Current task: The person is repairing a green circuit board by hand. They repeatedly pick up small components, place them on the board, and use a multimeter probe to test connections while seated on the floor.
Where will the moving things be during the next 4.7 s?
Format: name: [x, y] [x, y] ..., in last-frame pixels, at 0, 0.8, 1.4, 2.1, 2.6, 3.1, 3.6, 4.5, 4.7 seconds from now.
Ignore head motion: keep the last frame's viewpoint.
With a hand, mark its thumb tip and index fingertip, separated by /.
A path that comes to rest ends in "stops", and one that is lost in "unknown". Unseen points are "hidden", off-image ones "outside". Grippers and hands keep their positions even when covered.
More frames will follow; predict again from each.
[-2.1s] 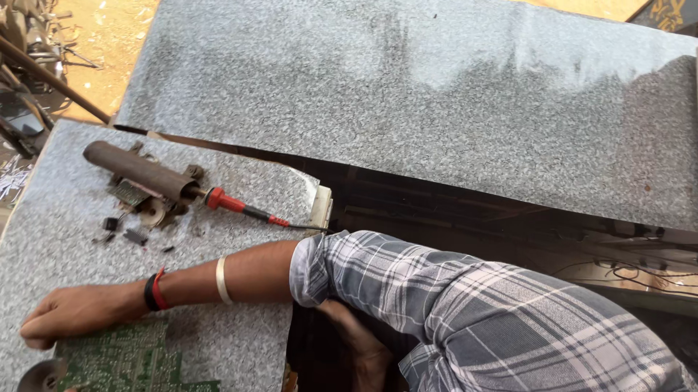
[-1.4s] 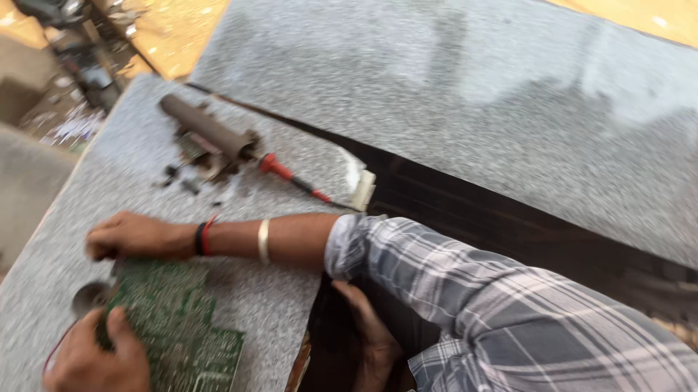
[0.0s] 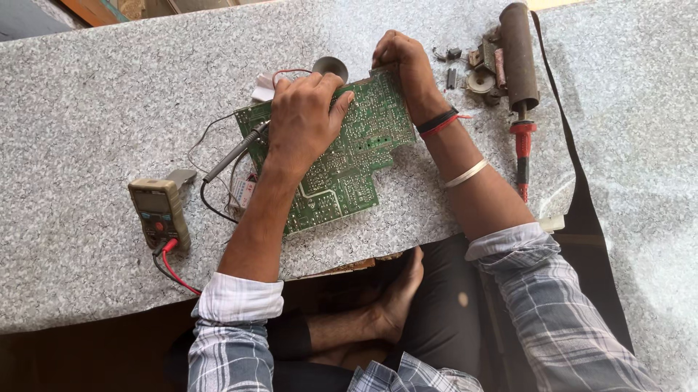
right hand: [385, 48]/[379, 55] [383, 45]/[377, 56] [378, 43]/[373, 58] [376, 54]/[373, 61] [372, 58]/[366, 65] [373, 58]/[371, 70] [369, 61]/[361, 61] [371, 58]/[362, 67] [372, 61]/[359, 67]

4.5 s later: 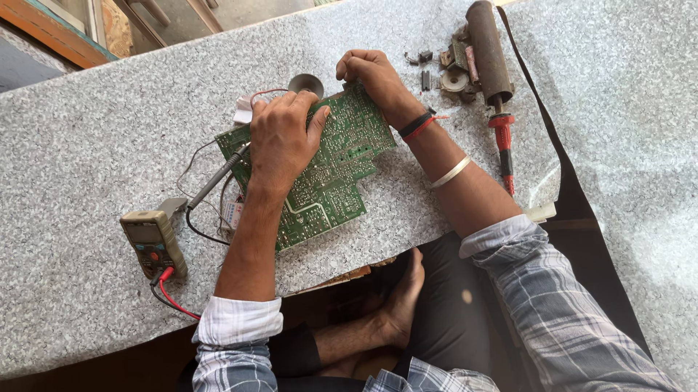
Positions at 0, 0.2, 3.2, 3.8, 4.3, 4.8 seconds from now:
green circuit board: [309, 164] [309, 164] hidden hidden [300, 179] [307, 222]
small red component: hidden hidden hidden hidden [329, 119] [337, 165]

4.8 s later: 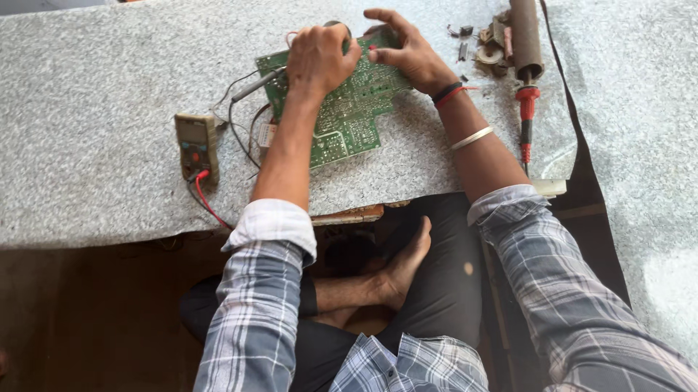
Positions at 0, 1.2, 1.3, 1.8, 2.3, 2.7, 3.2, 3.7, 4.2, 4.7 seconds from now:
green circuit board: [336, 100] [339, 82] [338, 77] [327, 53] [331, 47] [330, 44] [328, 46] [332, 47] [331, 45] [339, 51]
small red component: [372, 48] [372, 34] [370, 28] outside outside outside outside outside outside hidden
right hand: [367, 58]/[365, 14] [368, 44]/[364, 7] [372, 29]/outside outside outside outside [402, 52]/[404, 33] [404, 14]/[404, 14] outside [380, 1]/outside

